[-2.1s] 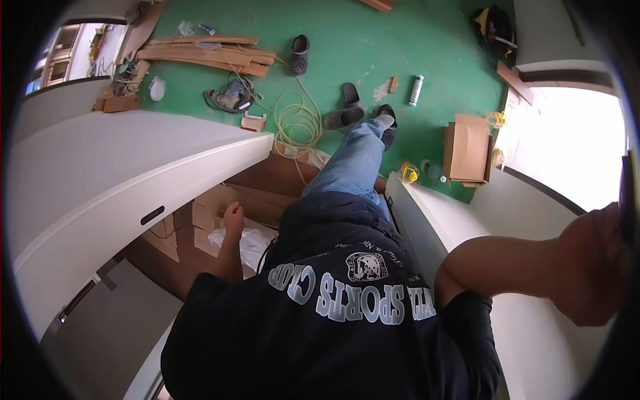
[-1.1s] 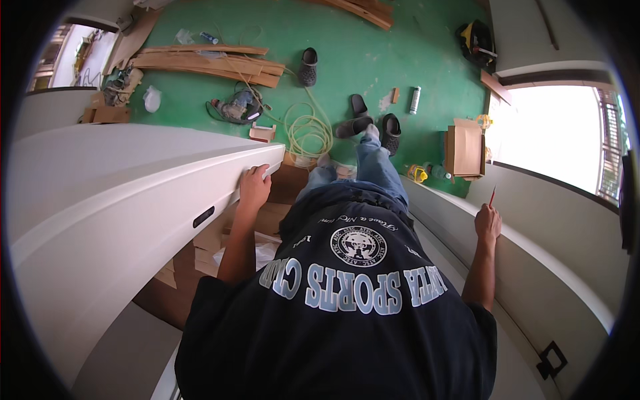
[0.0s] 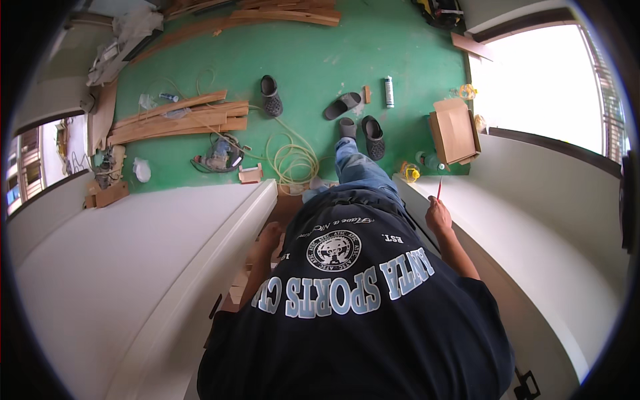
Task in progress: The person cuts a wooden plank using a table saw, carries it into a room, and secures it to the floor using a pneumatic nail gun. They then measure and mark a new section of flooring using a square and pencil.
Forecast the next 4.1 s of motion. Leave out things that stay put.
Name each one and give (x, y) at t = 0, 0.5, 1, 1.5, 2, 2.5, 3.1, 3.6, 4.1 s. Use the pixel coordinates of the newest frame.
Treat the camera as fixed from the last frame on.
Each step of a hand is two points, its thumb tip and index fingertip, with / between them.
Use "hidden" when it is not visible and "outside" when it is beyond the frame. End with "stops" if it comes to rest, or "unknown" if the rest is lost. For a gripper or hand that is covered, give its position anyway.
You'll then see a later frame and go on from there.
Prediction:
red pencil: (439, 190) (465, 139) (443, 149) outside outside outside outside (529, 44) (544, 52)
short brown floor plank: (472, 46) (472, 46) (472, 46) (472, 46) (472, 46) (472, 46) (479, 48) (532, 65) (552, 69)
pair of short brown floor planks: hidden hidden hidden hidden hidden hidden (473, 41) (521, 60) (540, 58)
left hand: (280, 229)/(278, 224) (295, 133)/(294, 128) (279, 91)/(280, 94) outside outside outside outside (532, 47)/(527, 48) (549, 59)/(544, 62)
right hand: (434, 206)/(430, 199) (453, 148)/(454, 143) (431, 154)/(430, 152) outside (475, 27)/(472, 29) (470, 53)/(468, 62) (478, 50)/(471, 50) (530, 71)/(523, 63) (551, 72)/(543, 72)

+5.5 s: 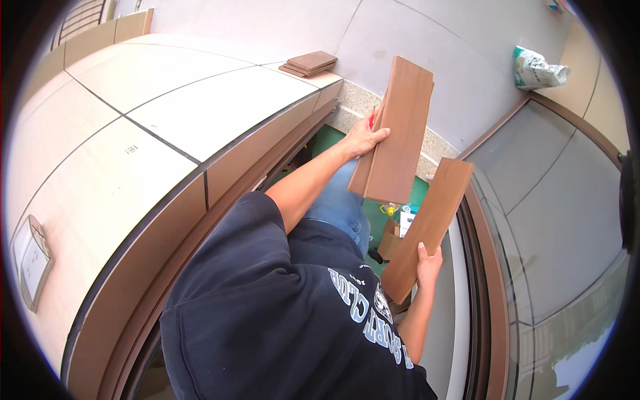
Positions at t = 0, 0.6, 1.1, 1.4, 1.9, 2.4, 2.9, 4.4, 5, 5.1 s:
red pencil: (372, 119) (359, 69) (324, 65) (356, 68) (366, 166) hidden hidden hidden hidden hidden
short brown floor plank: (428, 228) (407, 224) (393, 207) (393, 216) (367, 255) (316, 271) (270, 264) (333, 321) (391, 361) (393, 361)
pair of short brown floor planks: (396, 130) (368, 93) (324, 87) (321, 69) (377, 57) (377, 57) (377, 57) (377, 57) hidden hidden
left hand: (390, 131)/(388, 110) (365, 78)/(363, 76) (324, 72)/(322, 71) (352, 68)/(350, 68) (360, 167)/(357, 164) (336, 192)/(334, 185) (341, 224)/(340, 213) (374, 303)/(373, 298) (395, 324)/(395, 320) (397, 323)/(396, 320)
right hand: (422, 244)/(428, 237) (400, 240)/(404, 236) (388, 224)/(391, 223) (387, 232)/(390, 229) (357, 271)/(363, 269) (298, 279)/(304, 277) (261, 263)/(261, 261) (322, 323)/(320, 322) (385, 362)/(384, 358) (388, 361)/(386, 358)

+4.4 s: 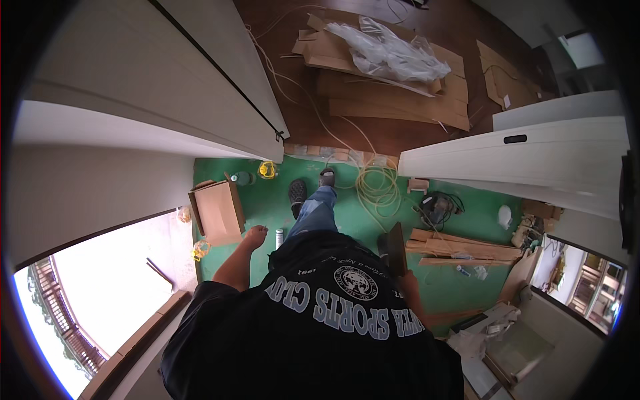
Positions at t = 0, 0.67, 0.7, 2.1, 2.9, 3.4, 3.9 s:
short brown floor plank: (396, 252) (439, 70) (438, 65) (391, 14) outside hidden hidden
left hand: (269, 227)/(270, 228) (295, 160)/(295, 163) (295, 155)/(296, 159) outside outside unknown
right hand: (399, 275)/(408, 273) (450, 80)/(451, 87) (448, 72)/(449, 80) (386, 9)/(395, 14) outside outside outside

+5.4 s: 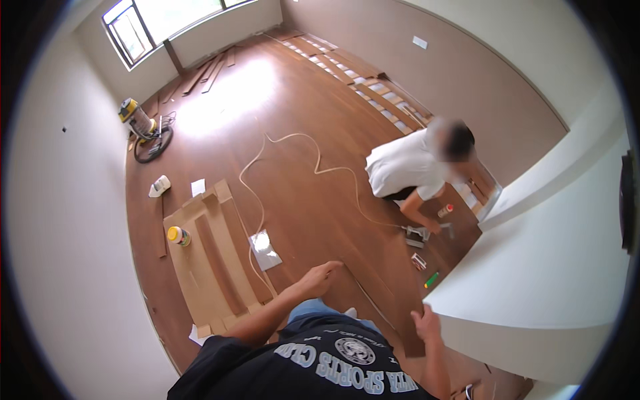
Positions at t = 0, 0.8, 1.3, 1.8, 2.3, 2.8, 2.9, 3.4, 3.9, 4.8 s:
short brown floor plank: (410, 320) (253, 212) (271, 266) (278, 267) (289, 276) (300, 306) (297, 304) (281, 303) (265, 281) (257, 275)
left hand: (336, 272)/(339, 264) (254, 191)/(258, 211) (264, 262)/(267, 280) (266, 266)/(267, 284) (276, 274)/(274, 292) (289, 302)/(291, 318) (287, 302)/(292, 317) (270, 299)/(274, 313) (254, 270)/(253, 281) (247, 263)/(243, 273)
right hand: (412, 314)/(422, 308) (376, 294)/(380, 294) (373, 273)/(374, 278) (367, 331)/(362, 335) (370, 369)/(359, 371) (400, 355)/(392, 361) (406, 343)/(399, 349) (402, 289)/(400, 296) (389, 283)/(388, 289) (368, 304)/(368, 313)

